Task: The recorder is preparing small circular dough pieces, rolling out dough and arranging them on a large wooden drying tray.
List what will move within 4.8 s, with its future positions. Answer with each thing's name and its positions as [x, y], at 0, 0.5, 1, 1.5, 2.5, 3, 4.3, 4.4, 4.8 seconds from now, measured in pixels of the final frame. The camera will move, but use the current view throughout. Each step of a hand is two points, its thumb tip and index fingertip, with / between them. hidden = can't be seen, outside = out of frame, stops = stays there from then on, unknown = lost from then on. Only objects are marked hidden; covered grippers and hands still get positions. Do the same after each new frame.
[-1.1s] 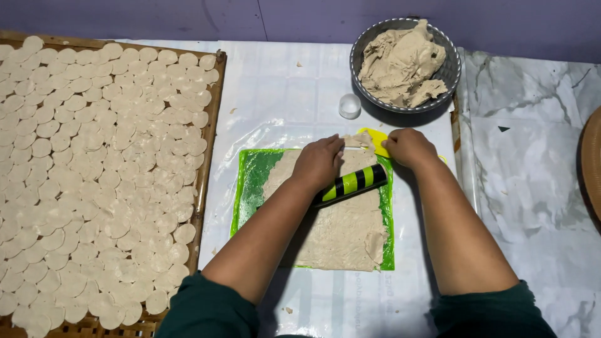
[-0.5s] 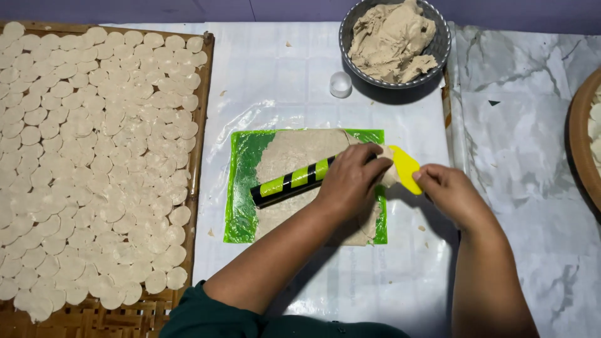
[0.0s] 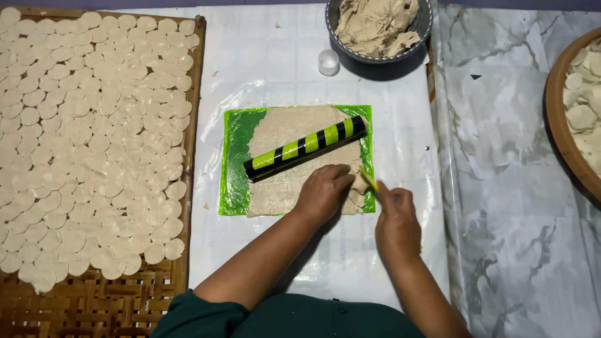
green and black striped rolling pin: [305, 147] [305, 147] [307, 149] [307, 149] [305, 149] [339, 197] [344, 205] [343, 209] [343, 175]
yellow plastic spatula: [387, 204] [378, 207] [373, 202] [397, 202] [512, 225] [507, 227] stops
left hand: [344, 187]/[352, 177] [298, 168]/[296, 152] [325, 184]/[325, 174] [334, 180]/[335, 175] [303, 167]/[291, 137] [332, 210]/[335, 183] [325, 217]/[325, 187] [312, 219]/[323, 193] [322, 171]/[318, 150]
right hand: [387, 208]/[379, 184] [375, 213]/[368, 192] [369, 204]/[365, 183] [398, 209]/[395, 191] [508, 220]/[515, 201] [374, 191]/[378, 178] [371, 217]/[383, 187] [378, 225]/[380, 196] [373, 172]/[386, 149]

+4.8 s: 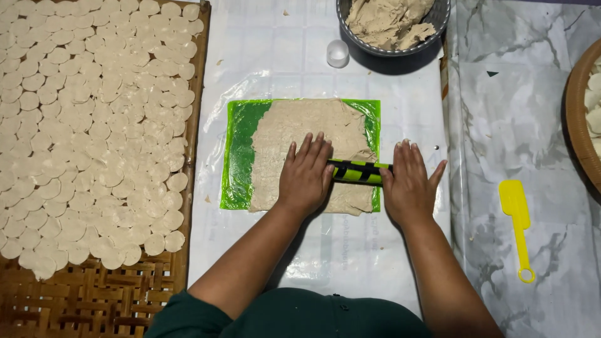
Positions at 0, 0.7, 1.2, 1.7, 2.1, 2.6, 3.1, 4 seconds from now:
green and black striped rolling pin: [353, 171] [356, 165] [352, 159] [351, 128] [351, 153] [350, 143] [351, 115] [353, 101]
left hand: [332, 167]/[328, 144] [334, 147]/[329, 119] [326, 167]/[319, 139] [326, 100]/[318, 74] [324, 151]/[314, 123] [325, 133]/[314, 105] [325, 87]/[316, 62] [330, 80]/[322, 71]
right hand: [384, 169]/[399, 146] [381, 159]/[394, 136] [369, 170]/[389, 143] [378, 96]/[392, 79] [370, 156]/[393, 131] [369, 138]/[393, 116] [376, 85]/[390, 71] [362, 96]/[382, 69]

